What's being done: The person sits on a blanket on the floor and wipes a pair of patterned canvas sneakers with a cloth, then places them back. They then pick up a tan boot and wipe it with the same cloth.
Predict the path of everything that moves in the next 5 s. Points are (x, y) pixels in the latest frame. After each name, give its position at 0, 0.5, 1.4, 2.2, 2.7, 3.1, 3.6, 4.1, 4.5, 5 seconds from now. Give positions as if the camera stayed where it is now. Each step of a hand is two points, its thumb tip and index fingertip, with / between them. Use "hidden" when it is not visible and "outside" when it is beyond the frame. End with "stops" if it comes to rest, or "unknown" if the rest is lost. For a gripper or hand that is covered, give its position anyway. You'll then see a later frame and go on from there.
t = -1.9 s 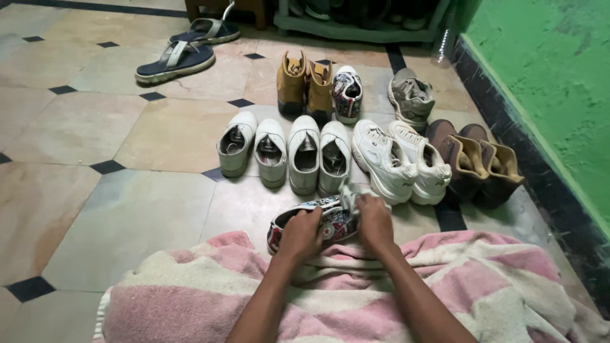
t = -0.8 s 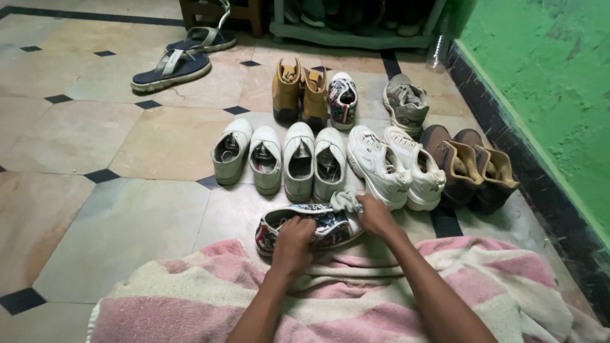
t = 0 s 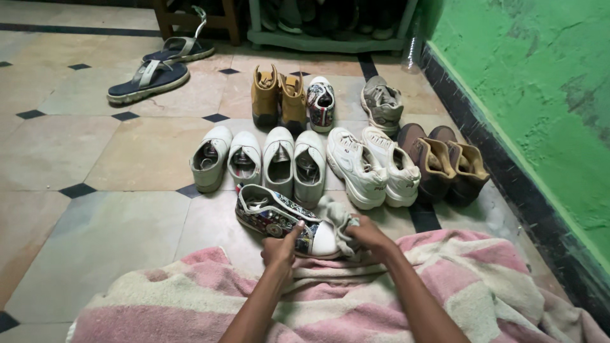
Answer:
patterned canvas sneaker: (286, 221) (273, 220) (279, 206) (281, 191) (286, 191) (306, 214) (305, 187) (306, 213) (317, 217) (324, 213)
grey-green cloth: (338, 221) (317, 229) (302, 194) (299, 231) (310, 216) (321, 187) (311, 216) (331, 160) (367, 150) (329, 152)
left hand: (302, 225)/(283, 239) (286, 222)/(264, 230) (252, 206)/(277, 193) (260, 198)/(294, 200) (262, 200)/(288, 191) (284, 207)/(317, 208) (275, 201)/(313, 202) (278, 205)/(319, 203) (297, 218)/(324, 217) (310, 214)/(312, 195)
right hand: (346, 231)/(340, 226) (318, 238)/(316, 237) (312, 212)/(311, 199) (317, 254)/(315, 232) (320, 244)/(322, 220) (327, 195)/(331, 169) (335, 241)/(329, 212) (335, 178)/(329, 159) (367, 163)/(360, 158) (357, 169)/(341, 151)

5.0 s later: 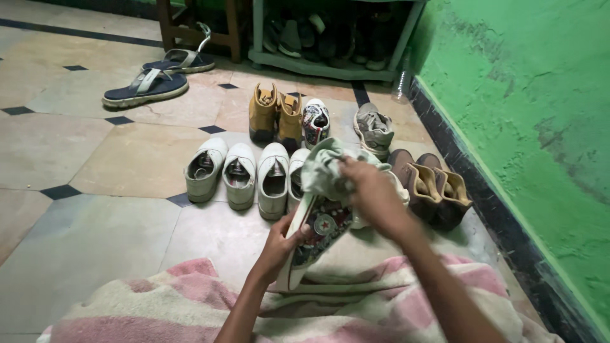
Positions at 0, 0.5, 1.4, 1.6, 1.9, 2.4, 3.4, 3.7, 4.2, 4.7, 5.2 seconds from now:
patterned canvas sneaker: (319, 229) (313, 218) (307, 179) (302, 233) (286, 186) (285, 208) (309, 226) (310, 229) (307, 226) (314, 230) (316, 241)
grey-green cloth: (329, 170) (323, 152) (304, 207) (310, 190) (284, 238) (345, 242) (337, 198) (338, 212) (343, 215) (351, 185) (370, 173)
left hand: (307, 230)/(308, 211) (309, 227)/(299, 197) (278, 214)/(302, 215) (281, 214)/(309, 211) (253, 213)/(287, 205) (252, 208)/(290, 199) (283, 213)/(320, 216) (289, 214)/(324, 219) (278, 215)/(316, 215) (284, 215)/(320, 215) (293, 220)/(320, 221)
right hand: (354, 188)/(340, 169) (337, 171)/(336, 154) (303, 258)/(301, 226) (318, 225)/(312, 194) (306, 274)/(292, 248) (387, 223)/(391, 214) (349, 214)/(350, 198) (333, 247)/(332, 231) (346, 244)/(345, 228) (356, 212)/(358, 193) (377, 198)/(376, 179)

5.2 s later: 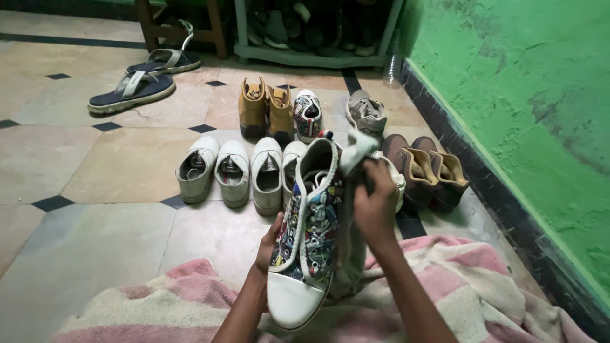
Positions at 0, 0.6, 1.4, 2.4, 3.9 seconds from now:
patterned canvas sneaker: (307, 233) (311, 238) (314, 243) (277, 198) (280, 218)
grey-green cloth: (356, 162) (371, 172) (361, 183) (364, 192) (343, 227)
left hand: (282, 214)/(310, 214) (287, 223)/(316, 227) (292, 229)/(316, 227) (246, 199)/(277, 191) (303, 224)/(286, 203)
right hand: (364, 186)/(362, 168) (372, 203)/(381, 185) (375, 189)/(372, 161) (400, 173)/(414, 156) (317, 217)/(275, 214)

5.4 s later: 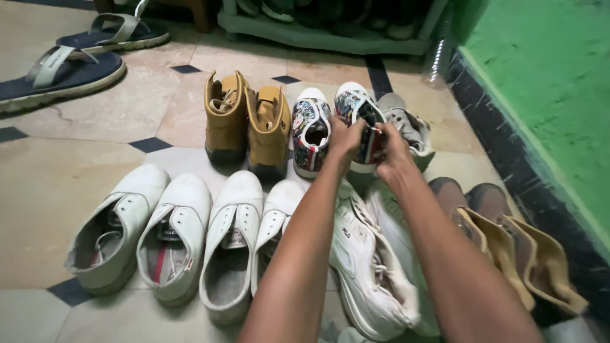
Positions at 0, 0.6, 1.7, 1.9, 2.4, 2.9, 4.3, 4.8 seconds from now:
patterned canvas sneaker: (360, 119) (358, 139) (327, 217) (337, 211) (357, 160) stops
patterned canvas sneaker: (311, 131) (311, 131) (290, 181) (300, 180) (294, 226) (272, 270) (298, 281) (294, 297)
grey-green cloth: (360, 280) (360, 280) (360, 280) (360, 280) (360, 280) (360, 280) (364, 268) (378, 278)
left hand: (365, 121)/(345, 118) (360, 159)/(352, 154) (274, 192)/(276, 188) (270, 179)/(270, 174) (235, 213)/(244, 204) (217, 249)/(221, 248) (249, 257)/(239, 257) (296, 299)/(277, 274)
right hand: (381, 123)/(377, 130) (371, 157)/(376, 149) (338, 228)/(344, 224) (340, 210)/(345, 212) (348, 212)/(346, 218) (314, 269)/(323, 266) (363, 276)/(358, 262) (361, 281)/(356, 271)

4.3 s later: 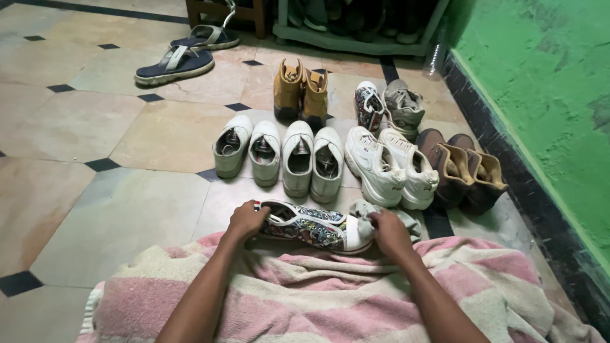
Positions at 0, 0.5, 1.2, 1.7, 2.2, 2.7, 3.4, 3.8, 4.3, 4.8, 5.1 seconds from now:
patterned canvas sneaker: (313, 227) (307, 232) (305, 232) (304, 231) (304, 232) (303, 230) (302, 221) (300, 221) (299, 231) stops
grey-green cloth: (374, 217) (387, 226) (379, 227) (377, 228) (381, 230) (370, 238) (375, 223) (374, 222) (378, 230) stops
left hand: (266, 208)/(257, 209) (310, 241)/(294, 219) (305, 242)/(295, 213) (304, 241)/(294, 215) (302, 240)/(294, 214) (300, 239)/(292, 216) (290, 231)/(295, 220) (290, 232)/(293, 225) (287, 208)/(282, 217) (293, 219)/(291, 225) (291, 217)/(288, 226)
right hand: (372, 229)/(368, 217) (370, 233)/(365, 224) (357, 250)/(345, 235) (354, 258)/(348, 236) (348, 224)/(346, 221) (338, 282)/(341, 257) (333, 236)/(355, 227) (327, 235)/(345, 219) (344, 231)/(344, 223) (339, 221)/(339, 219) (345, 222)/(345, 222)

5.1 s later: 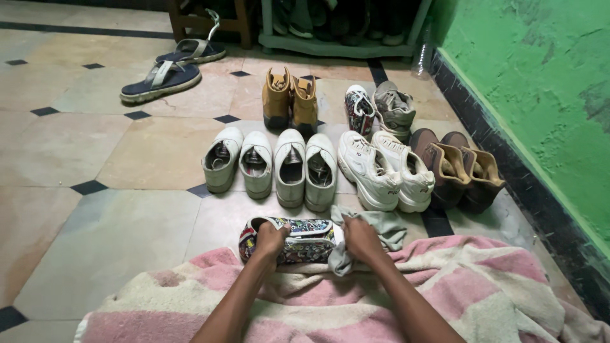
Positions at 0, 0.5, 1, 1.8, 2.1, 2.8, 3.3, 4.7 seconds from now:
patterned canvas sneaker: (297, 240) (297, 239) (293, 248) (302, 246) (301, 242) (308, 241) (314, 230) (308, 209)
grey-green cloth: (374, 232) (368, 234) (316, 213) (332, 217) (331, 214) (324, 211) (336, 207) (338, 216)
left hand: (289, 224)/(286, 234) (291, 224)/(285, 233) (269, 213)/(282, 226) (293, 209)/(291, 237) (280, 197)/(306, 210) (294, 199)/(310, 215) (292, 207)/(304, 217) (312, 210)/(311, 220)
right hand: (344, 226)/(344, 226) (356, 259)/(345, 239) (288, 233)/(279, 220) (313, 235)/(313, 219) (319, 235)/(319, 221) (312, 226)/(309, 213) (341, 229)/(343, 213) (344, 221)/(342, 196)

